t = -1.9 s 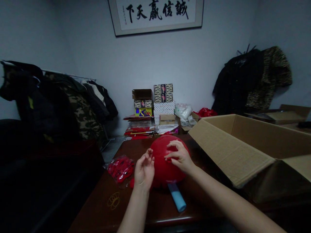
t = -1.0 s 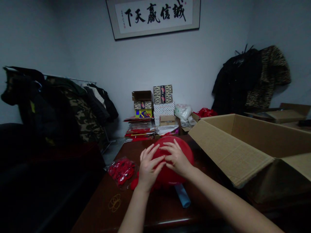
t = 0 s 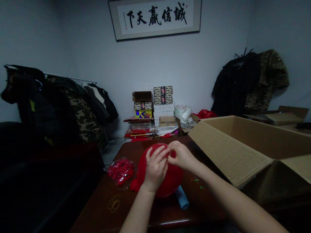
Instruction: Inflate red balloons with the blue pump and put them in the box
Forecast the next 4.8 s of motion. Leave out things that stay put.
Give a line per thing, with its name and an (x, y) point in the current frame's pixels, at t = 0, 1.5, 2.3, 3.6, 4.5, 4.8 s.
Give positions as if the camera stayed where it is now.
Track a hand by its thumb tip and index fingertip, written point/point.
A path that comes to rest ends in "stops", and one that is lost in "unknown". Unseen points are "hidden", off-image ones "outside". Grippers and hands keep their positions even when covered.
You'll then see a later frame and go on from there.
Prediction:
large red balloon: (160, 170) (169, 158) (180, 152) (174, 150) (175, 150) (171, 140)
left hand: (167, 161)/(172, 159) (163, 154)/(165, 154) (164, 153)/(162, 151) (160, 154)/(162, 156) (159, 157)/(161, 159) (161, 157)/(162, 157)
right hand: (169, 156)/(170, 157) (166, 156)/(166, 143) (167, 153)/(164, 154) (165, 155)/(164, 155) stops

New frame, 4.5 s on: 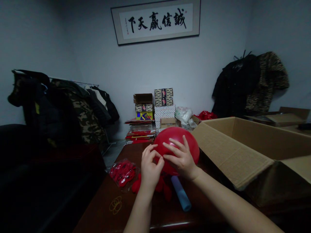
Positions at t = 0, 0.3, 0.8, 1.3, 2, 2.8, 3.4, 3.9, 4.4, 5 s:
large red balloon: (176, 151) (172, 141) (176, 148) (172, 150) (165, 171) (191, 130) (219, 127) (230, 111) (234, 119) (236, 124)
left hand: (161, 158)/(162, 160) (162, 158)/(164, 158) (162, 158)/(163, 160) (158, 158)/(160, 160) (166, 159)/(168, 157) (194, 151)/(195, 150) (222, 139)/(223, 138) (241, 130)/(240, 129) (248, 136)/(248, 135) (253, 133)/(245, 123)
right hand: (168, 158)/(165, 159) (168, 158)/(164, 158) (168, 159)/(164, 158) (168, 158)/(166, 157) (171, 158)/(168, 156) (197, 147)/(192, 144) (227, 137)/(223, 132) (247, 128)/(245, 115) (257, 129)/(250, 117) (263, 136)/(252, 121)

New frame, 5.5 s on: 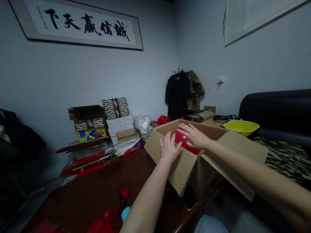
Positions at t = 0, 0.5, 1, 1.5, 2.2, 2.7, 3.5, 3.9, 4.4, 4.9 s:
large red balloon: (185, 142) (197, 143) stops
blue hand pump: (126, 215) (126, 215) (126, 215) (126, 215) (128, 231) (124, 232) outside outside outside outside
small red balloon: hidden hidden hidden hidden hidden (89, 227) outside outside (85, 225) (83, 227)
left hand: (181, 143)/(175, 134) (153, 183)/(151, 167) outside/(107, 218) outside (101, 227)/(106, 225) (88, 226)/(89, 224) (80, 228)/(85, 223) (87, 225)/(91, 220) (90, 220)/(95, 216) (87, 223)/(92, 214)
right hand: (187, 142)/(178, 131) (166, 168)/(152, 158) (130, 214)/(113, 204) outside/(113, 222) outside/(131, 219) outside/(128, 225) outside outside outside outside

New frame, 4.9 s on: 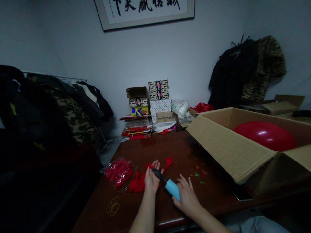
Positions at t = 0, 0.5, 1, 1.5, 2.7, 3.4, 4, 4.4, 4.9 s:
blue hand pump: (173, 190) (174, 189) (175, 191) (183, 203) (184, 207) (169, 195) (180, 205) (169, 193) (183, 214)
small red balloon: (149, 167) (151, 167) (153, 166) (150, 163) (144, 161) (143, 162) (142, 159) (144, 158) (139, 164)
right hand: (175, 198)/(176, 186) (177, 198)/(177, 187) (177, 199)/(178, 188) (186, 217)/(188, 203) (188, 222)/(189, 205) (168, 203)/(173, 191) (183, 217)/(185, 201) (167, 195)/(172, 186) (192, 216)/(188, 212)

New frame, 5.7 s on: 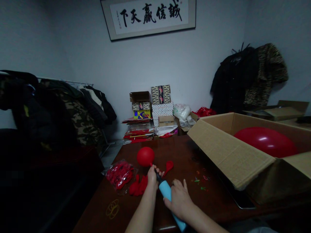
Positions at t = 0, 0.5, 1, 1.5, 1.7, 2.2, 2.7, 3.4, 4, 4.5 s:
blue hand pump: (168, 195) (181, 217) (174, 203) (171, 203) (182, 219) (179, 211) (168, 193) (182, 211) (166, 196) (183, 217)
small red balloon: (145, 157) (138, 164) (142, 160) (142, 163) (139, 163) (142, 160) (142, 156) (139, 163) (145, 160) (136, 164)
left hand: (155, 165)/(156, 168) (149, 166)/(149, 169) (152, 166)/(153, 169) (153, 165)/(154, 168) (150, 166)/(151, 168) (152, 164)/(153, 167) (153, 164)/(153, 167) (149, 163)/(149, 166) (154, 163)/(155, 167) (149, 164)/(149, 167)
right hand: (165, 198)/(170, 189) (185, 231)/(186, 214) (176, 212)/(178, 197) (171, 212)/(175, 200) outside/(186, 215) (182, 222)/(184, 206) (167, 197)/(170, 186) (184, 224)/(186, 207) (165, 199)/(169, 190) (188, 232)/(188, 214)

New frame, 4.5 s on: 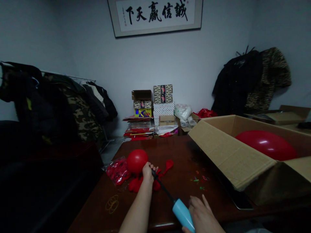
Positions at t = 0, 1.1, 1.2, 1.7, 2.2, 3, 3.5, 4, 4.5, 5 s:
blue hand pump: (182, 214) (171, 197) (177, 206) (184, 213) (173, 196) (184, 218) (177, 201) (177, 206) (182, 207) (171, 191)
small red balloon: (137, 161) (142, 155) (142, 155) (144, 158) (150, 154) (146, 160) (151, 153) (144, 154) (138, 155) (144, 154)
left hand: (150, 162)/(149, 165) (153, 160)/(153, 163) (151, 160)/(151, 163) (154, 161)/(154, 164) (160, 162)/(160, 166) (154, 163)/(155, 166) (160, 163)/(161, 167) (153, 161)/(153, 164) (149, 160)/(149, 163) (156, 161)/(156, 165)
right hand: (187, 230)/(187, 212) (172, 205)/(175, 194) (178, 215)/(180, 202) (186, 224)/(187, 209) (171, 198)/(175, 191) (186, 232)/(188, 217) (176, 204)/(179, 198) (178, 216)/(180, 203) (182, 216)/(183, 199) (169, 194)/(173, 187)

